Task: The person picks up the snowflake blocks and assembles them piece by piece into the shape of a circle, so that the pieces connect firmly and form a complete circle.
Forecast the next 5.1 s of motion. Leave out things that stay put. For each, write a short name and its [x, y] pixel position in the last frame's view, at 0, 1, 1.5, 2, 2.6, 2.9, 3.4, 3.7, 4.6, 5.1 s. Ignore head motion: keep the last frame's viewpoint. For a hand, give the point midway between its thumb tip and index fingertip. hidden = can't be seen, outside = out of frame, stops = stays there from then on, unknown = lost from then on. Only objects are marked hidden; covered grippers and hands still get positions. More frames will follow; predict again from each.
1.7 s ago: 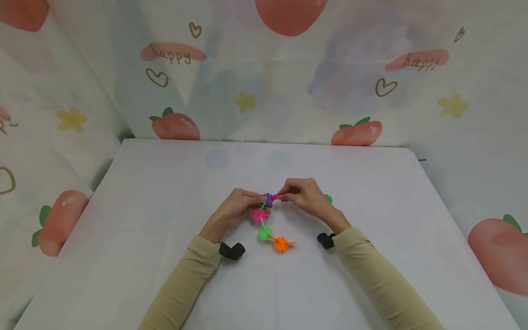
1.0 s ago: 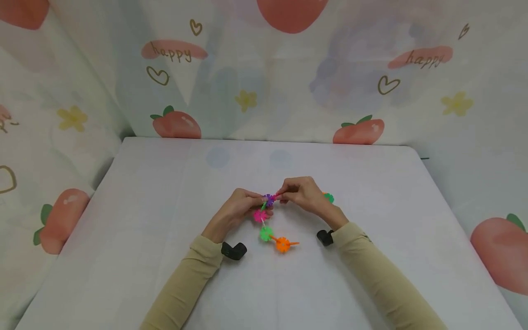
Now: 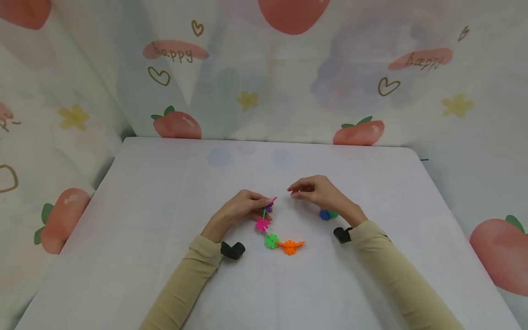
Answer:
green snowflake block: hidden [327, 198] [308, 195] [287, 194] [276, 196] [275, 197] [271, 200] stops
orange snowflake block: hidden [321, 197] [321, 197] [321, 197] [321, 197] [321, 197] [321, 197] [321, 197] [317, 196] [295, 194]
right hand: [301, 194] [335, 198] [317, 195] [297, 193] [285, 193] [284, 194] [297, 193] [322, 194] [326, 197] [305, 193]

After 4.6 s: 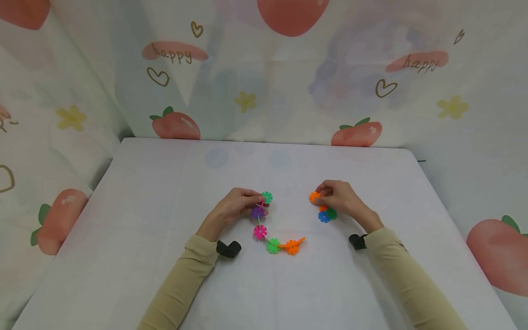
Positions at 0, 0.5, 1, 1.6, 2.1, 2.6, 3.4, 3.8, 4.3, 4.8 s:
orange snowflake block: [315, 197] [293, 195] [277, 195] [276, 196] [273, 197] stops
blue snowflake block: [324, 216] [324, 216] [324, 216] [324, 216] [324, 216] [324, 216] [323, 215] [313, 206] [295, 198] [281, 196]
right hand: [325, 197] [303, 194] [288, 195] [284, 197] [283, 196] [305, 198] [331, 216] [322, 208] [304, 197] [290, 193]

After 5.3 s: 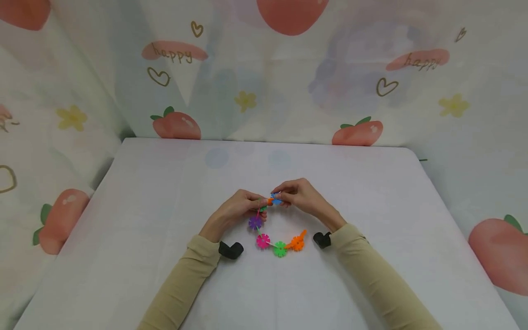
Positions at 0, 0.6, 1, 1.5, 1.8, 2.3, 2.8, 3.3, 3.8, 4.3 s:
orange snowflake block: [270, 201] [268, 204] [265, 203] [262, 203] [261, 203] stops
blue snowflake block: [276, 199] [275, 200] [271, 198] [267, 197] [266, 197] [266, 198] [266, 198] [266, 198] [267, 199] [266, 203]
orange snowflake block: hidden hidden [324, 211] [324, 211] [324, 211] [322, 211] [305, 201] [286, 197] [275, 197] [272, 197]
right hand: [285, 195] [283, 194] [295, 194] [322, 200] [334, 206] [332, 208] [316, 201] [297, 197] [286, 199] [283, 197]

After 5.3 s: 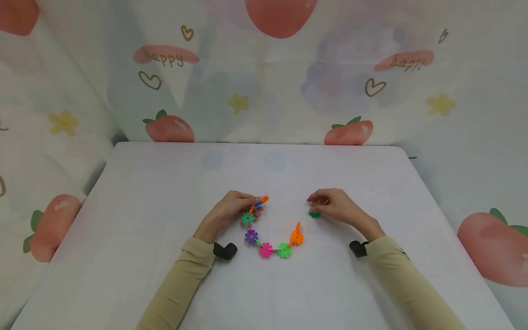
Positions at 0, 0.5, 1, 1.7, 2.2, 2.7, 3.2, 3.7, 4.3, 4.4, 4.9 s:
green snowflake block: [314, 214] [312, 213] [298, 204] [273, 198] [268, 199] [267, 198] [268, 198] [268, 206] stops
right hand: [319, 206] [325, 212] [311, 204] [288, 197] [282, 197] [281, 197] [283, 195] [310, 220] [296, 221] [295, 217] [289, 205]

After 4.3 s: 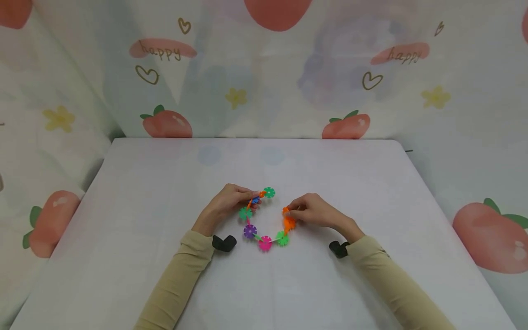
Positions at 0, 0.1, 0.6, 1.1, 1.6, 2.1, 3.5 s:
multicolored snowflake block assembly: [258, 238] [258, 237] [263, 229] [266, 229] [268, 229] [269, 228] [275, 226]
pink snowflake block: [248, 223] [247, 222] [250, 223] [252, 225] [255, 226] [256, 225] [263, 225]
green snowflake block: [245, 214] [245, 213] [246, 214] [248, 217] [250, 219] [250, 217] [256, 218]
right hand: [295, 214] [294, 210] [288, 198] [288, 198] [287, 197] [286, 195] [287, 193]

